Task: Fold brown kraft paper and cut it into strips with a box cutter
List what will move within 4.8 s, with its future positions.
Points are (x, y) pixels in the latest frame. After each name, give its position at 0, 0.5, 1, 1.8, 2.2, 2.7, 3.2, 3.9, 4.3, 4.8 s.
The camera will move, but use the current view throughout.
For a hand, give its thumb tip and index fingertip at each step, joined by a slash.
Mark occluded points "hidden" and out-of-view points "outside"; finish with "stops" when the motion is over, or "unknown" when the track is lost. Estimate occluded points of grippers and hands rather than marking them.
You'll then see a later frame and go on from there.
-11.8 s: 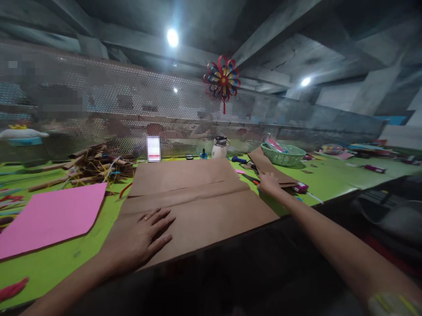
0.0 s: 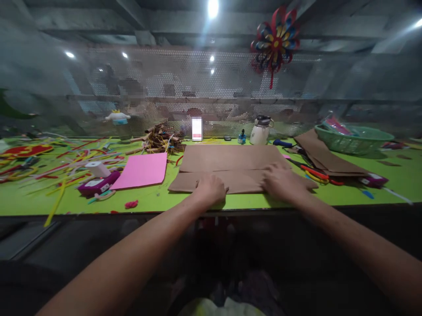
large brown kraft paper sheet: (236, 168) (236, 167) (235, 166) (233, 167) (236, 169) (236, 170) (237, 170) (227, 165) (226, 167) (226, 162)
left hand: (229, 189)/(218, 190) (231, 187)/(218, 187) (231, 187)/(218, 188) (229, 186)/(216, 187) (232, 194)/(226, 193) (236, 208)/(225, 202) (192, 206)/(183, 200) (230, 187)/(226, 185) (232, 188)/(236, 180) (252, 170)/(245, 172)
right hand: (257, 185)/(263, 187) (230, 206)/(231, 193) (283, 203)/(278, 191) (299, 195)/(301, 184) (247, 211)/(243, 195) (246, 211)/(243, 196) (247, 212)/(243, 196) (237, 213)/(236, 195) (306, 157)/(304, 160) (314, 166)/(307, 162)

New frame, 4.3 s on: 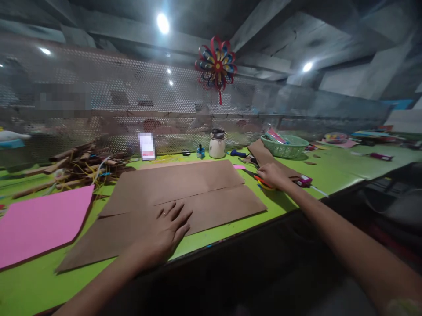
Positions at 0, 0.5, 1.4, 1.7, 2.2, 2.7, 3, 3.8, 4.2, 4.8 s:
large brown kraft paper sheet: (179, 198) (179, 192) (180, 194) (184, 195) (188, 196) (190, 195) (192, 196) (194, 197) (192, 197) (188, 198)
red-handled cutting tool: (260, 179) (263, 176) (281, 206) (286, 210) (289, 214) (290, 216) (295, 218) (300, 230) (294, 227) (293, 229)
left hand: (187, 227)/(193, 212) (210, 197)/(203, 199) (220, 204)/(221, 205) (231, 209)/(224, 209) (237, 216)/(238, 207) (242, 211)/(239, 207) (241, 212)/(242, 206) stops
right hand: (258, 172)/(258, 175) (265, 180)/(260, 176) (289, 210)/(277, 203) (294, 214)/(281, 207) (299, 219)/(285, 211) (302, 221)/(286, 213) (308, 224)/(290, 215) (314, 239)/(296, 225) (307, 237)/(288, 223) (306, 240)/(289, 225)

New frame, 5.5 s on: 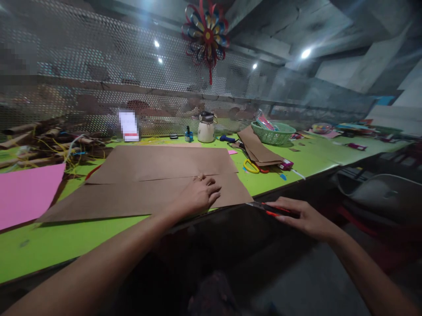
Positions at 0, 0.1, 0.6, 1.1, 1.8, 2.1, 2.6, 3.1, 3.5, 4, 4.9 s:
red-handled cutting tool: (268, 209) (267, 208) (265, 209) (262, 208) (259, 208) (254, 207) (252, 208) (261, 205) (261, 206) (261, 206) (258, 210)
left hand: (220, 194)/(222, 190) (220, 194)/(222, 189) (221, 194)/(222, 190) (221, 194)/(222, 190) (220, 194)/(222, 190) (220, 194)/(222, 190) (220, 194)/(222, 191) (229, 194)/(225, 194) (214, 199)/(215, 201) (211, 202)/(216, 198) (212, 202)/(216, 198)
right hand: (278, 217)/(265, 205) (276, 217)/(263, 204) (273, 217)/(259, 204) (269, 216)/(256, 204) (268, 217)/(254, 204) (261, 215)/(249, 204) (260, 215)/(246, 204) (267, 212)/(254, 203) (269, 213)/(256, 203) (269, 214)/(256, 203) (267, 220)/(252, 208)

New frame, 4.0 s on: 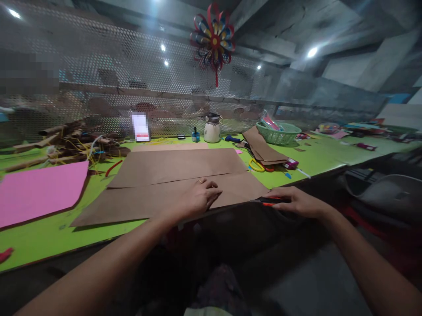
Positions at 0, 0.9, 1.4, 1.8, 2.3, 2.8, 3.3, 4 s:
red-handled cutting tool: (266, 201) (264, 204) (253, 205) (245, 208) (234, 211) (241, 211) (237, 213) (229, 220)
left hand: (219, 196)/(223, 193) (220, 196)/(224, 193) (220, 196)/(223, 193) (220, 196)/(223, 194) (220, 196)/(222, 196) (185, 203)/(188, 205) (181, 206)/(188, 201) (180, 208)/(187, 202)
right hand: (274, 207)/(262, 198) (272, 213)/(258, 203) (261, 216)/(248, 204) (253, 218)/(241, 206) (241, 221)/(230, 209) (249, 221)/(237, 208) (243, 223)/(233, 208) (235, 230)/(223, 215)

